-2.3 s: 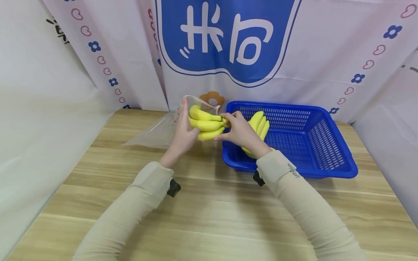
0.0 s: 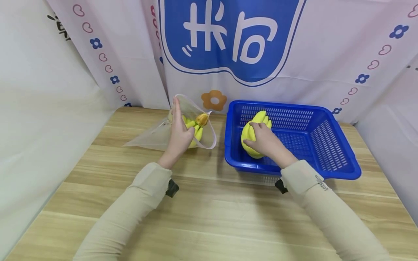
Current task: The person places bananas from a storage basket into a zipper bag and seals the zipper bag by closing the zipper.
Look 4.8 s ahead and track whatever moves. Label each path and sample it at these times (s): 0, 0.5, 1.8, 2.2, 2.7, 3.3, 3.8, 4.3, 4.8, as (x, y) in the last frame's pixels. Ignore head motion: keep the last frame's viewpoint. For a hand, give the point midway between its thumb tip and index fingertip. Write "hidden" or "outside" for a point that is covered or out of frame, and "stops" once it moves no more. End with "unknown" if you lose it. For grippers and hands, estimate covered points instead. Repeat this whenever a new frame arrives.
banana bunch with yellow stem: (255, 133) (255, 132) (256, 132) (256, 132) (256, 132) (255, 133) (253, 129) (253, 118) (246, 114)
right hand: (241, 132) (245, 140) (247, 140) (247, 139) (249, 141) (251, 141) (251, 133) (252, 123) (248, 119)

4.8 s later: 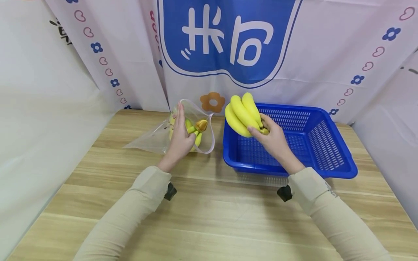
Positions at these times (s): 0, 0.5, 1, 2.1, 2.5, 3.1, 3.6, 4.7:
banana bunch with yellow stem: (244, 115) (230, 121) (219, 125) (213, 122) (210, 121) (209, 120) (209, 119) (206, 121)
right hand: (246, 120) (238, 126) (229, 126) (224, 120) (221, 123) (224, 121) (222, 118) (220, 116)

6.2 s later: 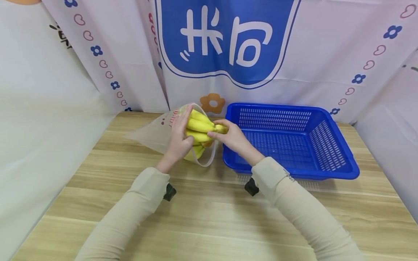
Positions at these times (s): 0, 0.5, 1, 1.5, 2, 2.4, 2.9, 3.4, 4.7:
clear zipper bag: (170, 134) (168, 134) (169, 133) (169, 134) (170, 133) (172, 133) (179, 130) (183, 129) (189, 128)
banana bunch with brown stem: (197, 149) (197, 149) (197, 149) (197, 149) (197, 149) (190, 146) (185, 142) (184, 141) (193, 134)
banana bunch with yellow stem: (201, 126) (195, 125) (194, 125) (191, 124) (189, 121) (186, 123) (183, 118) (180, 116) (178, 115)
left hand: (185, 121) (179, 120) (180, 119) (181, 118) (181, 115) (181, 109) (174, 102) (171, 99) (153, 102)
right hand: (205, 127) (208, 127) (209, 127) (206, 124) (206, 120) (198, 122) (203, 118) (202, 119) (216, 116)

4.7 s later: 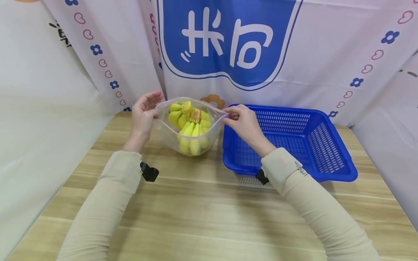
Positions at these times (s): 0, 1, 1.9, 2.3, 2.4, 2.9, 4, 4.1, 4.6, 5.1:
clear zipper bag: (189, 128) (194, 128) (191, 130) (192, 129) (192, 129) (195, 130) (197, 133) stops
banana bunch with brown stem: (195, 135) (201, 135) (194, 139) (194, 139) (194, 139) (197, 140) (202, 144) stops
banana bunch with yellow stem: (179, 115) (186, 118) (181, 115) (182, 117) (183, 117) (185, 117) (188, 121) stops
left hand: (154, 102) (168, 121) (160, 98) (165, 98) (167, 97) (174, 98) stops
right hand: (216, 117) (219, 116) (223, 107) (225, 101) (226, 97) (204, 85) (184, 99) (185, 100) (186, 104) (177, 104)

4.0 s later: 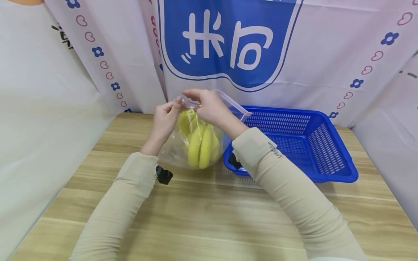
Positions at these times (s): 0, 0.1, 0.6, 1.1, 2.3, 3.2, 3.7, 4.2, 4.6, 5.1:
right hand: (185, 101) (185, 101) (187, 105) (178, 105) (187, 110) (187, 110) (190, 113) (190, 111) stops

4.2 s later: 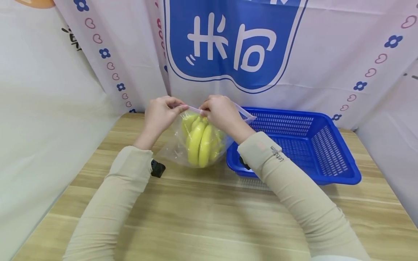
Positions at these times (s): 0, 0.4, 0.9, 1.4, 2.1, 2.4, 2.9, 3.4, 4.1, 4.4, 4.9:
left hand: (180, 106) (179, 108) (189, 107) (192, 112) (185, 110) (185, 109) (183, 109) (179, 110) stops

